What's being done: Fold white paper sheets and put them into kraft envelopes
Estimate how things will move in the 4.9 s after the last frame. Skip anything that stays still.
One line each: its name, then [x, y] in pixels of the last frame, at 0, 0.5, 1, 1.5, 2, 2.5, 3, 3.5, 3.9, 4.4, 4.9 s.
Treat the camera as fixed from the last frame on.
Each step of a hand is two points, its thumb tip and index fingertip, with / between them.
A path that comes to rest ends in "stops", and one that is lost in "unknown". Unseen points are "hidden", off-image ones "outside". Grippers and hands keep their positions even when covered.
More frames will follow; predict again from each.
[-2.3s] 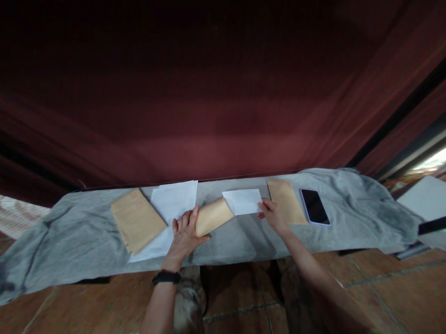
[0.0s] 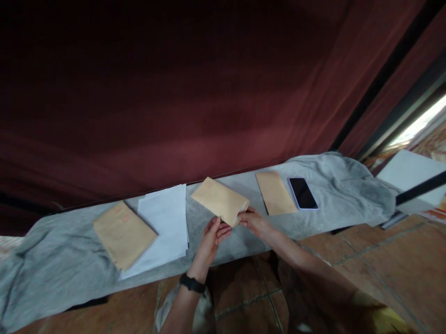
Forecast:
kraft envelope: [220, 200] [224, 209] stops
left hand: [220, 218]/[221, 218] [228, 229]/[225, 225] unknown
right hand: [238, 217]/[236, 211] [242, 209]/[240, 204] [231, 226]/[225, 217] [221, 205]/[217, 195] [214, 205]/[210, 196] [218, 222]/[212, 216] [221, 200]/[221, 191] [229, 212]/[225, 204] [237, 232]/[231, 219] [236, 246]/[233, 228] [235, 245]/[232, 227]

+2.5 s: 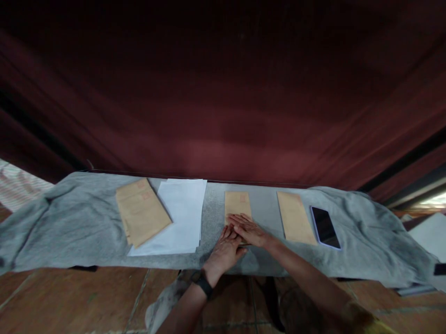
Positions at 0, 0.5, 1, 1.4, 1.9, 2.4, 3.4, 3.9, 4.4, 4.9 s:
kraft envelope: [238, 213] [239, 216] [239, 215] [239, 215] [240, 217] [240, 216] [256, 218] [251, 218] stops
left hand: [245, 252]/[247, 236] [241, 247]/[248, 234] [239, 242]/[245, 231] [237, 239]/[241, 228] [231, 237]/[227, 223] [232, 239]/[229, 231] [249, 236]/[242, 227] [243, 242]/[240, 228] [265, 264]/[265, 242] [267, 274]/[269, 248]
right hand: [234, 227]/[227, 219] [239, 207]/[240, 197] [245, 221]/[242, 212] [250, 244]/[246, 228] [247, 258]/[248, 239] [246, 257]/[247, 238] [254, 239]/[249, 247] [254, 235]/[246, 237] [244, 215]/[240, 205] [245, 205]/[251, 195]

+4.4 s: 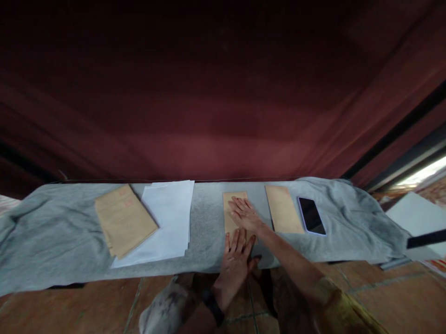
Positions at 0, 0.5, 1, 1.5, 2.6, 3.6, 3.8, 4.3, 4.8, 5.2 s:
left hand: [255, 258]/[255, 237] [258, 268]/[259, 243] [254, 266]/[258, 243] [260, 270]/[262, 247] [254, 277]/[257, 258] [252, 212]/[249, 200] [251, 203]/[248, 193] [250, 224]/[251, 212] [251, 260]/[256, 241] [253, 264]/[254, 245]
right hand: [233, 213]/[229, 203] [234, 202]/[240, 192] [239, 222]/[241, 207] [237, 218]/[235, 206] [244, 251]/[235, 240] [253, 263]/[249, 243] [253, 262]/[249, 242] [252, 262]/[249, 243] [261, 252]/[251, 242] [244, 226]/[241, 216]

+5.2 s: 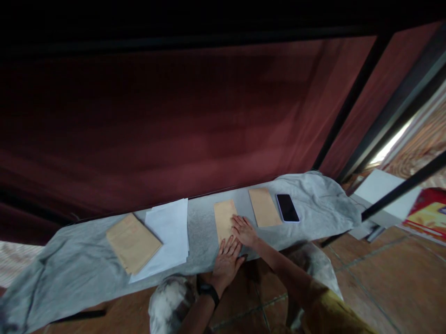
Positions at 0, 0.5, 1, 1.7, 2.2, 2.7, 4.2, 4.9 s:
left hand: [243, 258]/[242, 242] [243, 259]/[243, 242] [236, 259]/[241, 243] [242, 267]/[238, 256] [235, 261]/[241, 240] [236, 257]/[240, 241] [231, 220]/[228, 210] [233, 243]/[238, 236]
right hand: [233, 229]/[231, 221] [230, 213]/[228, 202] [240, 245]/[235, 234] [222, 293]/[214, 275] [215, 307]/[209, 296] [220, 287]/[210, 277] [237, 244]/[234, 232] [245, 232]/[237, 227]

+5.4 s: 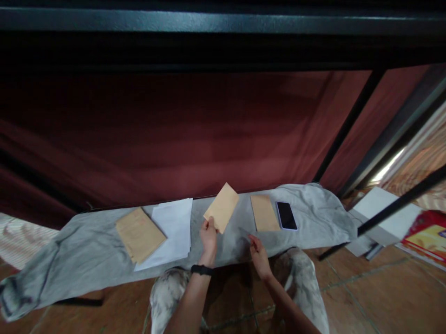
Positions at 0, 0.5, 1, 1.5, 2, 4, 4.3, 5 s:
kraft envelope: [222, 208] [226, 223] [225, 223] [226, 225] [226, 224] hidden [262, 210] [266, 213]
left hand: [213, 219]/[219, 222] [225, 236]/[228, 244] [234, 233]/[234, 225] [234, 214]/[232, 205] [227, 224]/[223, 215] [234, 235]/[235, 234] [218, 245]/[219, 242] [192, 244]/[186, 238]
right hand: [253, 246]/[247, 234] [233, 253]/[227, 241] [231, 257]/[230, 245] stops

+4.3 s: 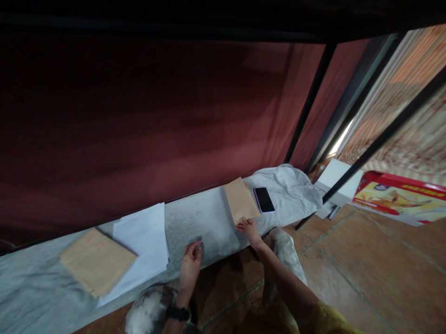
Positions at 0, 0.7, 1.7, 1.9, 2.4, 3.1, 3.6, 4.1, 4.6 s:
white paper sheet: [141, 247] [141, 247] [139, 247] [138, 248] [164, 243] [201, 227] stops
left hand: [199, 248]/[201, 245] [169, 256]/[161, 251] [154, 257]/[155, 260] [151, 258]/[153, 260] [189, 250]/[194, 245] [216, 245]/[214, 233] [211, 243]/[207, 230] [201, 242]/[198, 229] [193, 241]/[184, 233]
right hand: [242, 215]/[244, 222] [247, 218]/[247, 223] [244, 221]/[246, 226] [244, 221]/[246, 226] [234, 231]/[235, 233] [219, 228]/[220, 229] [216, 228]/[214, 222] [205, 238]/[203, 228] [212, 235]/[212, 222]

